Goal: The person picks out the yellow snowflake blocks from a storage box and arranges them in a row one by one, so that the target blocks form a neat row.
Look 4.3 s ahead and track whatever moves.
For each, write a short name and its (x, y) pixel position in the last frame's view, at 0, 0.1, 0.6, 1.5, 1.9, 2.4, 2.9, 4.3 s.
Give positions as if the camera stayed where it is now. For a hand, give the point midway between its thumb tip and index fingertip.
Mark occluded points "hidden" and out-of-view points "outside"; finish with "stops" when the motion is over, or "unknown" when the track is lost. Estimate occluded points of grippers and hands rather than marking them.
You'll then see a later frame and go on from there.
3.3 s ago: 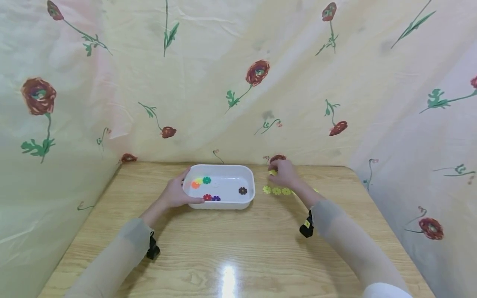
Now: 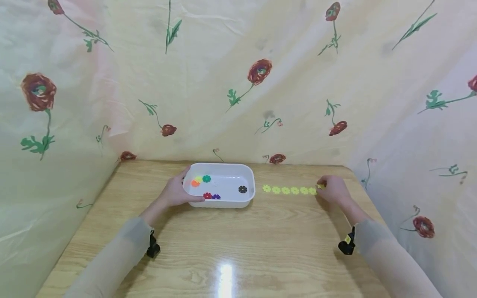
right hand: (326, 187) (327, 189) (327, 191) (326, 183) (314, 164) (289, 155) (268, 154) (228, 162)

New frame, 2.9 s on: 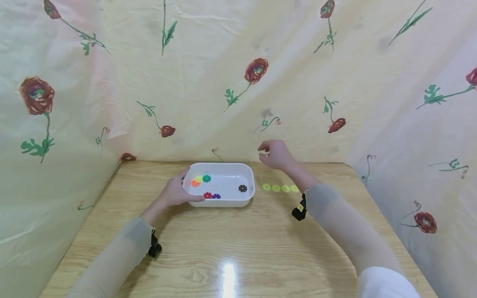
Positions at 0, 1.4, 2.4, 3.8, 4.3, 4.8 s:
right hand: (267, 153) (228, 162) (211, 173) (205, 186) (207, 184) (213, 175)

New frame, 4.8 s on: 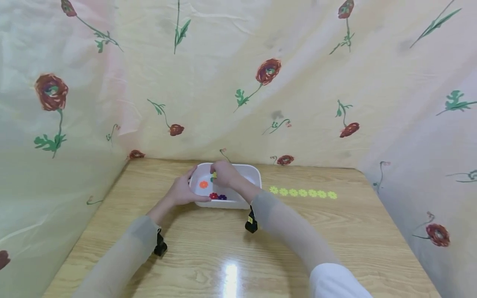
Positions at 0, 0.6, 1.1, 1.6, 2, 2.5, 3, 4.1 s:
yellow snowflake block: (214, 175) (236, 166) (254, 161) (271, 162) (285, 165) (300, 170) (309, 175) (331, 185)
right hand: (220, 176) (240, 167) (259, 161) (275, 162) (290, 166) (305, 170) (315, 175) (336, 186)

